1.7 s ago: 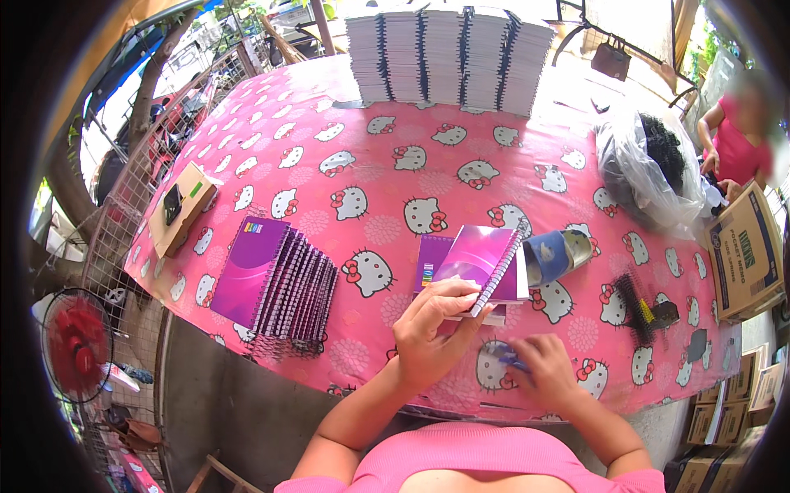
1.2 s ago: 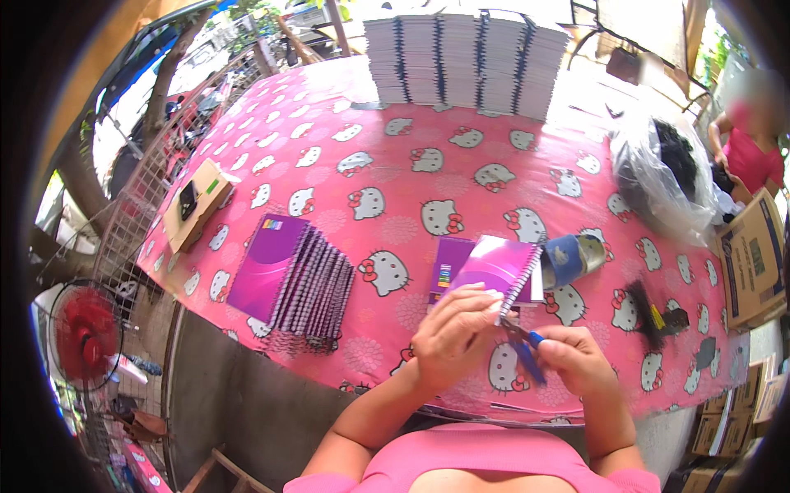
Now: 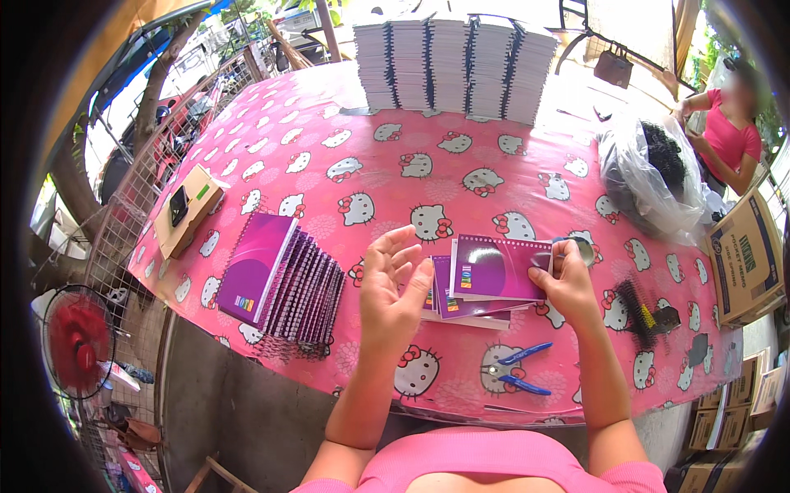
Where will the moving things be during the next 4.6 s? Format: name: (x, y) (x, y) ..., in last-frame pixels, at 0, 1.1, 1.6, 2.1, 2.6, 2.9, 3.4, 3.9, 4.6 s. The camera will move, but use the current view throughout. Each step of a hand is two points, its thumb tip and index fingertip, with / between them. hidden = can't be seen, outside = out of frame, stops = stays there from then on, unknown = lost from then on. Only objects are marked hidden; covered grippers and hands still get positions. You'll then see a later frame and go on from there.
purple spiral notebook: (500, 267) (492, 273) (485, 276) (484, 279) (482, 279) (490, 284) (501, 275) (497, 284) (479, 279)
blue slide slipper: (575, 250) (575, 250) (575, 250) (575, 250) (575, 250) (559, 263) (567, 224) (572, 216) (554, 249)
black spiral binding coil: hidden (626, 293) (572, 283) (561, 292) (557, 291) (576, 301) (567, 281) (527, 258) (509, 276)
left hand: (425, 268)/(403, 226) (508, 277)/(506, 263) (515, 282)/(515, 272) (508, 287)/(511, 269) (507, 289)/(511, 272) (511, 289)/(510, 271) (526, 275)/(518, 239) (468, 259)/(456, 229) (496, 322)/(496, 310)
right hand: (532, 269)/(547, 254) (627, 300)/(637, 292) (555, 287)/(556, 264) (540, 288)/(545, 273) (530, 286)/(537, 279) (570, 274)/(577, 251) (582, 250)/(572, 218) (543, 243)/(535, 212) (520, 372)/(526, 340)

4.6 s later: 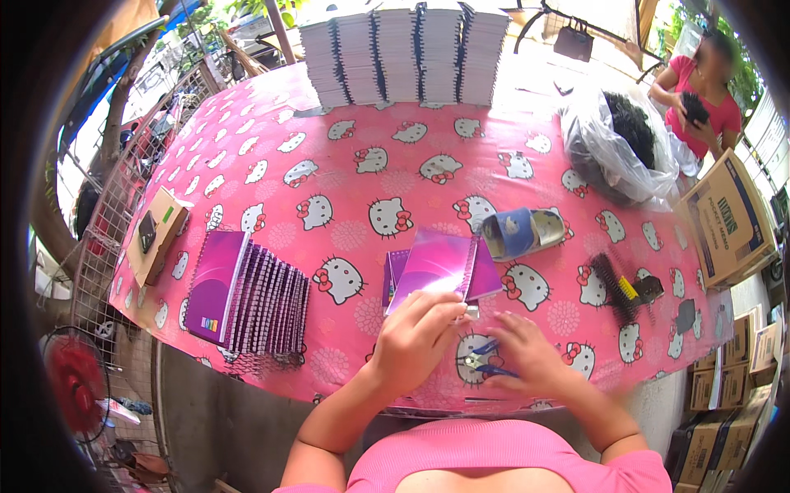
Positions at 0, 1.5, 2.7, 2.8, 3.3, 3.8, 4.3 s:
purple spiral notebook: (438, 271) (436, 264) (215, 289) stops
purple spiral notebook: (484, 274) (484, 274) (484, 274) (484, 274) (454, 266) (457, 260) (434, 264)
left hand: (463, 313)/(460, 302) (461, 285)/(450, 272) (154, 351)/(171, 310) (146, 399)/(141, 356) (377, 263)/(371, 246) (384, 259)/(358, 228) (426, 267)/(430, 231)
right hand: (500, 359)/(502, 326) (468, 302)/(459, 273) (274, 234)/(291, 198) (378, 225)/(404, 180) (482, 245)/(491, 235) (493, 245)/(501, 238) (459, 273)/(476, 252)

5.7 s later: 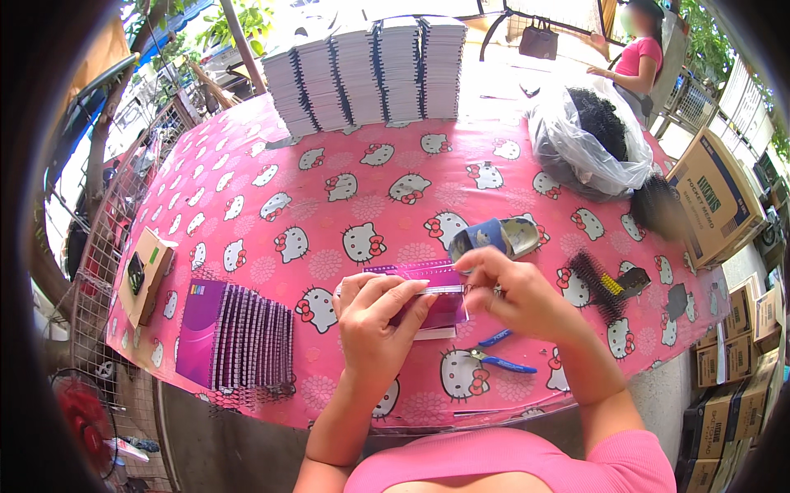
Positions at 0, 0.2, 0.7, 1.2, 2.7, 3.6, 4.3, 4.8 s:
purple spiral notebook: (413, 302) (411, 304) (405, 307) (415, 302) (382, 275) (178, 329) (201, 324) (201, 324)
purple spiral notebook: (420, 272) (420, 272) (420, 272) (420, 272) (420, 272) (420, 272) (415, 291) (399, 293)
blue-handled cutting pliers: (491, 352) (491, 352) (491, 352) (491, 352) (491, 352) (477, 374) (483, 370) (483, 370)
blue slide slipper: (494, 240) (494, 240) (494, 240) (506, 215) (502, 254) stops
black spiral binding coil: (488, 288) (481, 293) (472, 301) (510, 288) (418, 267) (135, 315) (175, 318) hidden
left hand: (428, 299)/(419, 283) (428, 300)/(419, 285) (428, 304)/(420, 289) (447, 298)/(431, 285) (416, 333)/(401, 326) (157, 368)/(163, 381) (162, 404)/(136, 377) (396, 304)/(381, 262)
right hand: (466, 292)/(461, 276) (462, 295)/(467, 282) (459, 298)/(457, 282) (507, 244)/(508, 216) (501, 348)/(504, 312) (474, 381)/(476, 352) (468, 266)/(472, 260) (428, 299)/(440, 281)

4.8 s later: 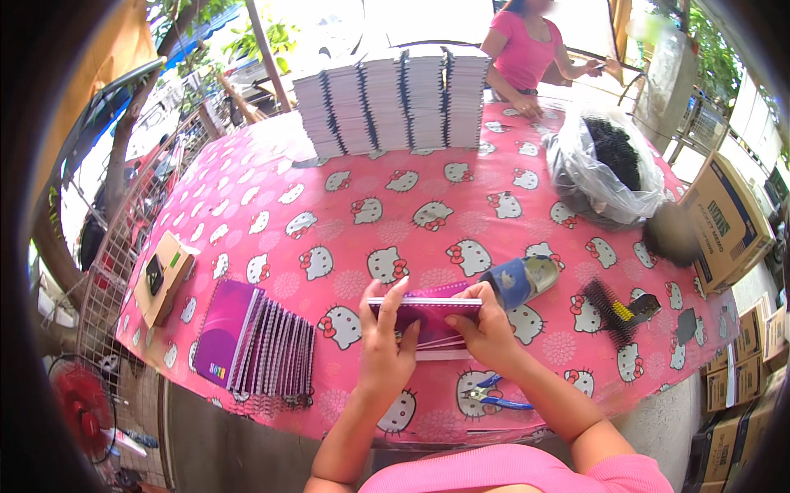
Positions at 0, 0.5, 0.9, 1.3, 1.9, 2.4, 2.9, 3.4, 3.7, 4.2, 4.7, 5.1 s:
purple spiral notebook: (425, 314) (430, 313) (437, 310) (424, 299) (375, 297) (369, 303) (384, 320) (439, 320) (432, 321) (431, 320) (438, 314) (444, 318)
blue slide slipper: (518, 281) (518, 281) (518, 281) (518, 281) (518, 281) (518, 281) (518, 281) (514, 284) (564, 235) (531, 270) (456, 234) (482, 258)
black spiral binding coil: hidden (593, 299) (596, 294) (570, 304) (506, 325) (510, 314) (491, 320) (521, 335) (515, 328) (501, 315) (484, 301) (482, 304)
left hand: (417, 325)/(406, 285) (448, 313)/(442, 303) (451, 315)/(444, 303) (458, 316)/(448, 303) (466, 332)/(459, 312) (456, 332)/(454, 311) (454, 328)/(447, 307) (465, 329)/(454, 306) (467, 330)/(447, 313) (441, 317)/(418, 292) (414, 310)/(397, 284) (420, 314)/(414, 292)
right hand: (447, 322)/(459, 305) (585, 311)/(605, 292) (592, 287)/(597, 271) (469, 307)/(468, 292) (504, 338)/(487, 310) (485, 312)/(488, 297) (475, 319)/(479, 306) (537, 296)/(539, 266) (522, 270)/(522, 245) (489, 286)/(479, 256) (477, 244)/(468, 214) (502, 277)/(476, 248)

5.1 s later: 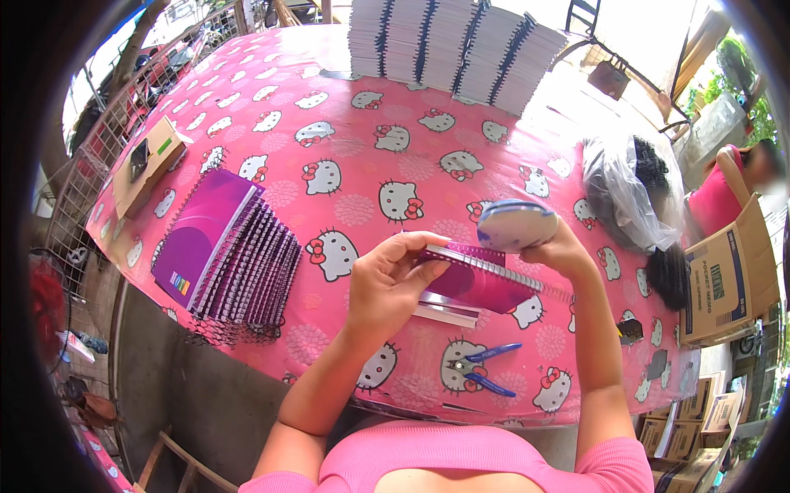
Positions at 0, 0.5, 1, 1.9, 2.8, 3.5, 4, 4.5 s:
purple spiral notebook: (479, 279) (478, 283) (476, 279) (451, 281) (215, 233) (192, 238) stops
purple spiral notebook: (475, 253) (475, 253) (475, 253) (475, 253) (475, 253) (475, 253) (459, 276) (451, 276)
blue slide slipper: (516, 226) (492, 224) (527, 246) stops
black spiral binding coil: (506, 274) (506, 278) (494, 274) (482, 296) (236, 257) (216, 249) stops
left hand: (442, 265)/(443, 238) (438, 267)/(440, 235) (455, 283)/(448, 263) (468, 334)/(461, 330) (131, 266)/(162, 230) (126, 459)/(88, 388) (419, 267)/(402, 210) (467, 277)/(470, 246)
right hand: (524, 252)/(507, 213) (504, 237)/(502, 213) (535, 282)/(558, 251) (498, 365)/(480, 367) (248, 170)/(268, 172) (478, 245)/(495, 230) (482, 282)/(502, 267) (477, 292)/(493, 270)

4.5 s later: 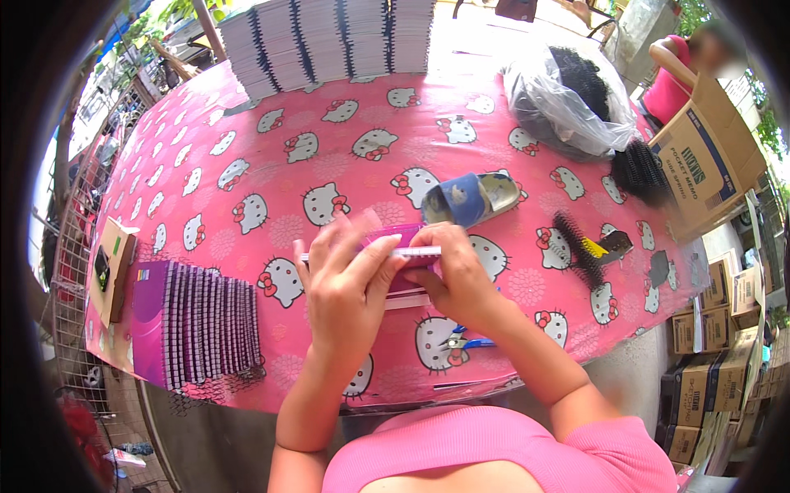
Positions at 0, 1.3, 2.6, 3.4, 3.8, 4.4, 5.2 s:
blue slide slipper: (470, 198) (470, 198) (470, 198) (509, 167) (424, 186) (388, 213) (388, 213)
black spiral binding coil: hidden (475, 228) (450, 243) (487, 251) (446, 243) (439, 230) (397, 244)
left hand: (392, 262)/(381, 230) (399, 253)/(395, 236) (402, 258)/(397, 240) (417, 258)/(398, 237) (376, 250)/(338, 221) (381, 253)/(366, 229) (371, 260)/(362, 241)
right hand: (423, 267)/(428, 240) (451, 238)/(447, 225) (427, 250)/(436, 234) (479, 212)/(468, 183) (449, 203)/(429, 171) (474, 177)/(468, 148) (399, 299)/(418, 192)

